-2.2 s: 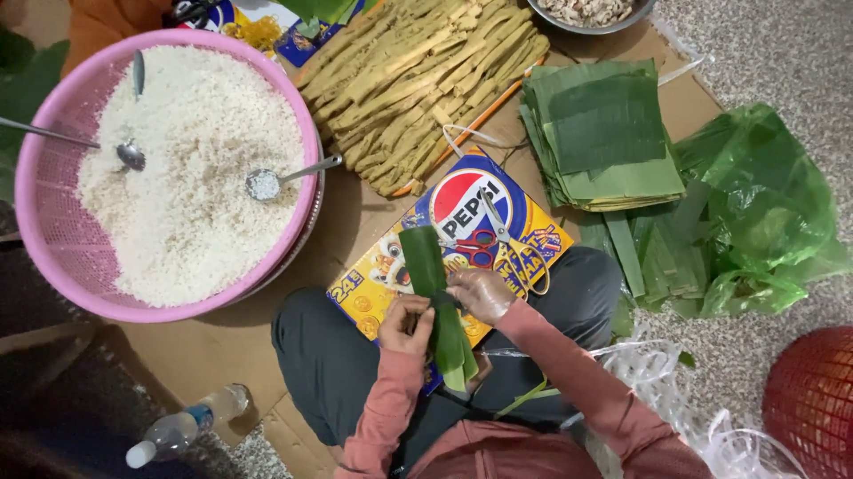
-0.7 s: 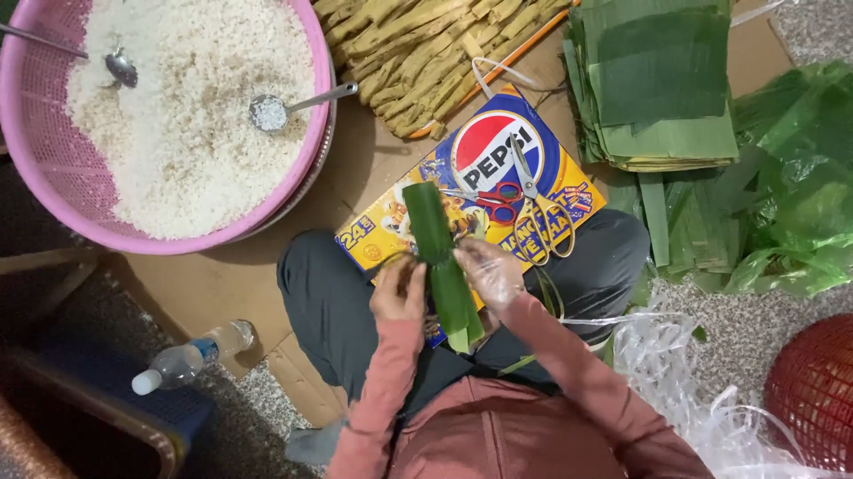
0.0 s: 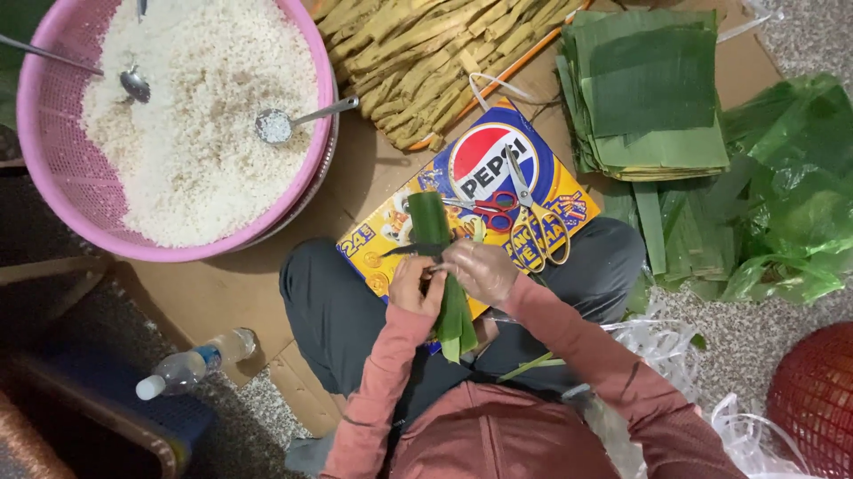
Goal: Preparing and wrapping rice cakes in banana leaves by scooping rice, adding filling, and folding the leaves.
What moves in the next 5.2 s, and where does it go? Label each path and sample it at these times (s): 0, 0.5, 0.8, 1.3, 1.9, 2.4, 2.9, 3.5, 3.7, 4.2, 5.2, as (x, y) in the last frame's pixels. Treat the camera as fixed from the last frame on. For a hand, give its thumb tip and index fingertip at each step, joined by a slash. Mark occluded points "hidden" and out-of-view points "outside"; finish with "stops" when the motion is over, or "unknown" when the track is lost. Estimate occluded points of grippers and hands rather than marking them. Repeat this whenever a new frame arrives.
banana-leaf-wrapped rice cake: (440, 273) (439, 271) (442, 268) (437, 269) (443, 277) (444, 325) (450, 325) (439, 285) (455, 291) (470, 301) (476, 325)
large gold-handled scissors: (530, 213) (530, 213) (530, 213) (530, 213) (530, 213) (530, 213) (549, 226) (534, 314) (526, 306) (533, 314) (518, 257)
narrow tapered leaf offcut: hidden hidden hidden hidden hidden hidden hidden hidden hidden (498, 299) (500, 217)
left hand: (441, 271)/(436, 271) (425, 264)/(423, 267) (447, 273)/(436, 273) (434, 281)/(424, 275) (438, 295)/(412, 258) (475, 316)/(461, 291) (479, 319)/(469, 301) (465, 305)/(454, 264) (468, 300)/(467, 278) (489, 306)/(489, 299) (504, 319)/(487, 304)
right hand: (448, 263)/(445, 263) (440, 274)/(442, 266) (445, 270)/(443, 267) (455, 246)/(456, 231) (428, 287)/(436, 255) (508, 296)/(511, 250) (560, 261)/(561, 212) (539, 382)/(529, 281) (517, 365)/(518, 263) (514, 345)/(522, 274) (489, 326)/(481, 301)

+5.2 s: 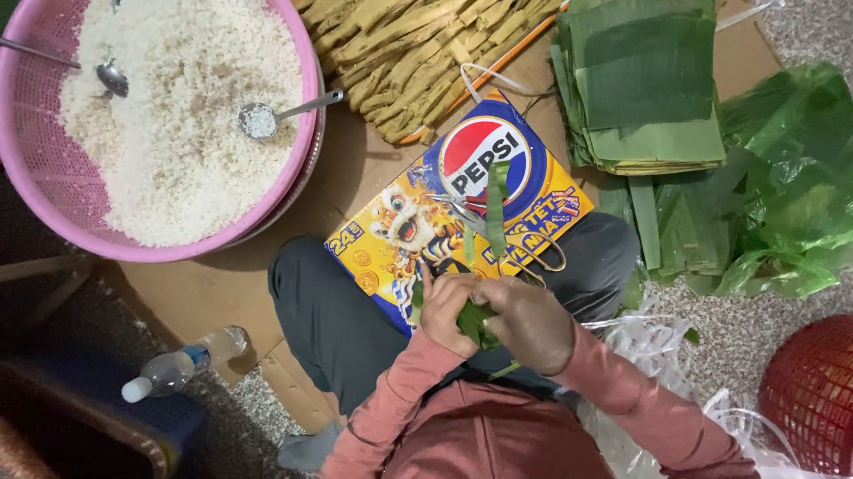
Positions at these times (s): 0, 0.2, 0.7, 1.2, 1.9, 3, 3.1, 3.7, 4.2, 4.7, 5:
banana-leaf-wrapped rice cake: (472, 321) (465, 314) (462, 312) (456, 310) (450, 308) (456, 297) (450, 298) (453, 300) (455, 308) (455, 313) (464, 312)
banana leaf strip: (644, 222) (644, 222) (644, 222) (644, 222) (644, 222) (644, 222) (644, 222) (641, 214) (470, 303) (458, 312) (463, 316)
left hand: (500, 315)/(483, 300) (487, 309)/(475, 296) (491, 306)/(473, 293) (489, 313)/(467, 287) (452, 308)/(459, 286) (439, 313)/(450, 290) (438, 311)/(445, 288) (447, 316)/(447, 289) (456, 321)/(452, 293) (460, 323)/(454, 304) (448, 341)/(440, 282)
right hand: (485, 322)/(477, 296) (475, 310)/(465, 288) (474, 312)/(459, 287) (487, 315)/(473, 288) (465, 309)/(460, 288) (461, 325)/(449, 308) (497, 306)/(482, 271) (647, 242)/(654, 241) (475, 333)/(472, 312) (462, 345)/(455, 306) (464, 334)/(452, 301)

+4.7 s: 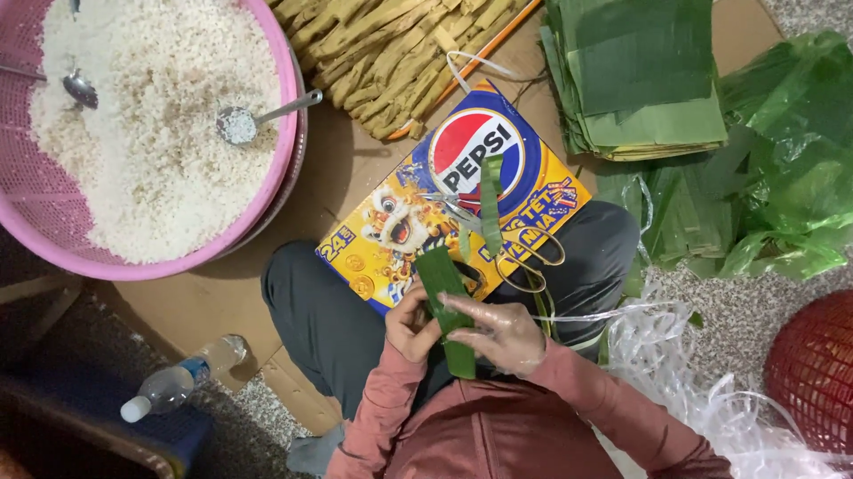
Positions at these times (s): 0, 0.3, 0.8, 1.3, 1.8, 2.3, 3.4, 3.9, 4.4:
banana leaf strip: (448, 309) (453, 312) (431, 317) (430, 312) (432, 310) (451, 289) hidden hidden hidden
banana leaf strip: hidden hidden hidden (677, 208) (703, 220) (490, 284) (452, 294) (449, 298) (456, 277)
left hand: (451, 318)/(444, 300) (438, 339)/(427, 280) (447, 328)/(440, 302) (443, 325)/(440, 294) (443, 326)/(442, 297) (446, 314)/(467, 275) (451, 311)/(462, 276) (452, 313)/(463, 286) (454, 314)/(469, 275)
right hand: (453, 342)/(444, 303) (456, 328)/(443, 296) (650, 217)/(660, 211) (678, 226)/(685, 229) (699, 230)/(700, 220) (492, 304)/(500, 253) (466, 303)/(457, 287) (467, 328)/(451, 297) (467, 327)/(439, 287)

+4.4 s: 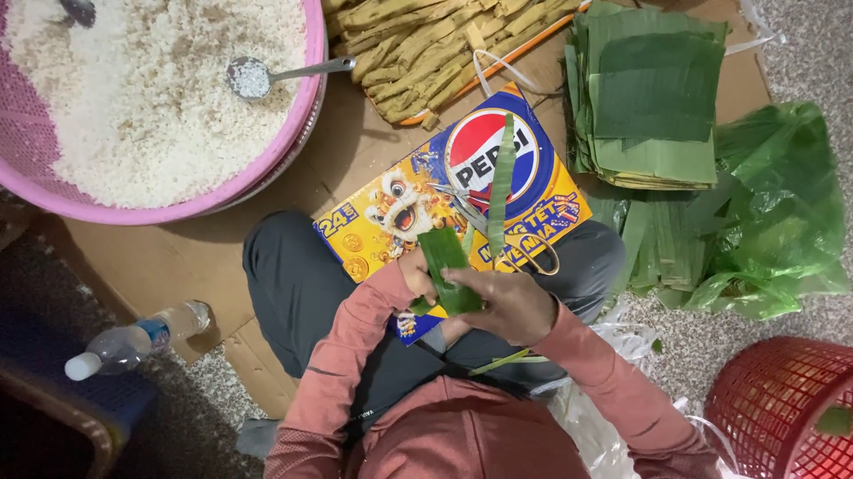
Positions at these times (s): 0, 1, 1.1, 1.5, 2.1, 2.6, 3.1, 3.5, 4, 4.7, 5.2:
banana-leaf-wrapped rice cake: (440, 293) (455, 295) (453, 295) (449, 288) (457, 293) (452, 296) (452, 287) (465, 278) (454, 269) (439, 272) (466, 264)
banana leaf strip: (450, 271) (457, 296) (457, 298) (451, 291) (459, 295) (453, 297) (454, 289) (467, 280) hidden hidden (471, 262)
white plastic string: hidden hidden hidden hidden hidden (618, 265) (471, 411) (469, 253) (458, 344) (445, 312) (435, 288)
left hand: (433, 310)/(456, 273) (437, 293)/(455, 244) (440, 300)/(473, 267) (482, 301)/(470, 271) (486, 302)/(475, 274) (481, 292)/(473, 277) (476, 302)/(471, 268) (497, 277)/(472, 230) (493, 276)/(490, 257) (482, 266)/(474, 245) (505, 267)/(465, 241)
right hand: (464, 319)/(446, 274) (455, 308)/(443, 276) (465, 306)/(448, 276) (468, 303)/(464, 275) (486, 303)/(488, 303) (601, 275)/(609, 275) (509, 373)/(498, 379) (476, 255)/(471, 236) (444, 306)/(430, 282) (487, 278)/(454, 253) (498, 271)/(505, 244)

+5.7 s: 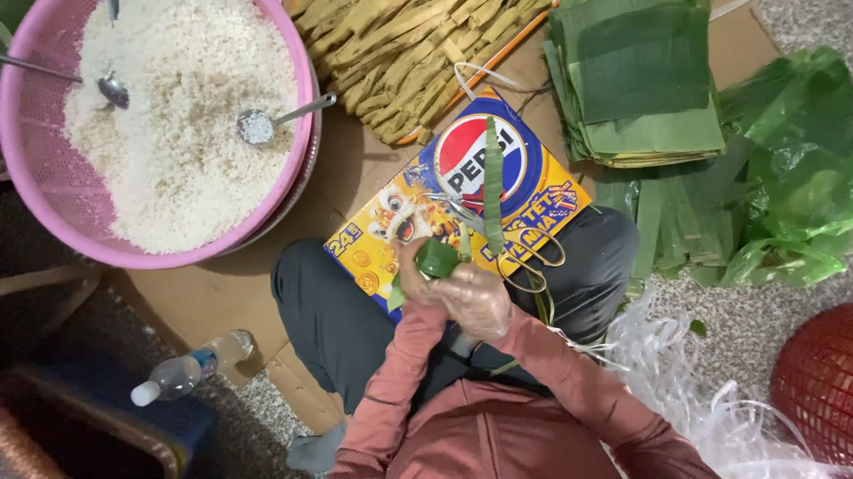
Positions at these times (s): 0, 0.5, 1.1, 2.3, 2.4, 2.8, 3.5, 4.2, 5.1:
banana-leaf-wrapped rice cake: (435, 262) (435, 292) (433, 292) (433, 296) (432, 290) (432, 293) (436, 295) (444, 289) (446, 288)
white plastic string: (446, 282) (451, 308) (451, 277) (440, 333) (443, 314) (449, 279) (442, 281) (452, 292) (460, 285)
left hand: (437, 296)/(426, 234) (448, 297)/(448, 274) (439, 292)/(440, 285) (422, 282)/(422, 284) (423, 284)/(422, 286) (445, 282)/(446, 291) (444, 293)/(443, 298) (443, 292)/(447, 300) (457, 296)/(451, 298)
right hand: (448, 300)/(436, 294) (455, 308)/(447, 297) (445, 288)/(451, 270) (442, 345)/(440, 344) (462, 321)/(461, 335) (461, 285)/(457, 297) (467, 283)/(453, 284) (453, 300)/(453, 293) (456, 304)/(454, 298)

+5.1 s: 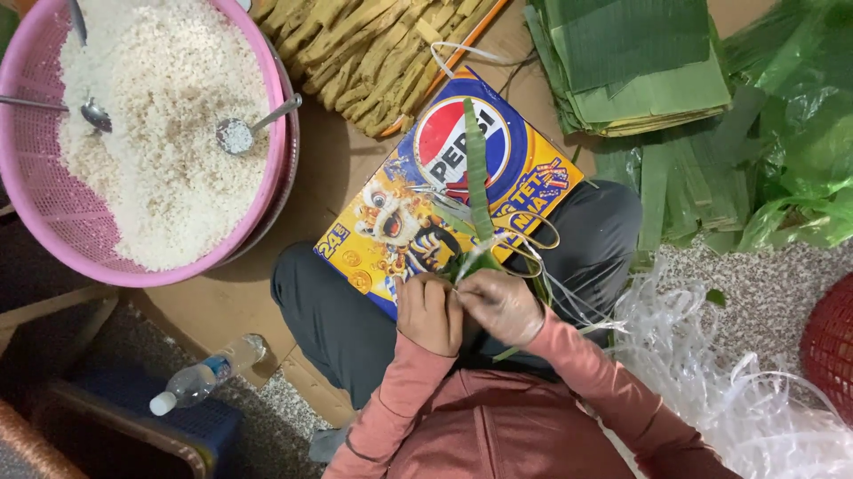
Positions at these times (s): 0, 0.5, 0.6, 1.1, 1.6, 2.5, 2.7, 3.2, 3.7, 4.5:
small red-handled scissors: (456, 190) (456, 190) (456, 190) (456, 190) (456, 190) (461, 217) (447, 322) (449, 321) (430, 320) (489, 163)
narrow tapered leaf offcut: (477, 172) (477, 172) (477, 172) (477, 172) (477, 172) (457, 190) (471, 233) stops
white plastic string: (460, 277) (461, 284) (460, 284) (459, 288) (455, 292) (404, 312) (393, 311) (384, 314) (388, 312) (389, 267)
left hand: (455, 290)/(450, 291) (457, 294)/(458, 286) (456, 293)/(456, 284) (451, 294)/(454, 294) (427, 286)/(430, 288) (410, 327)/(404, 314) (396, 328)/(396, 320) (386, 329)/(388, 325) (391, 328)/(394, 326) (457, 267)/(462, 242)
right hand: (458, 297)/(456, 291) (467, 290)/(461, 288) (467, 292)/(463, 289) (469, 296)/(462, 289) (455, 315)/(449, 317) (488, 191)/(472, 196) (473, 317)/(455, 317) (456, 316)/(454, 333) (441, 326)/(444, 334) (472, 234)/(488, 206)

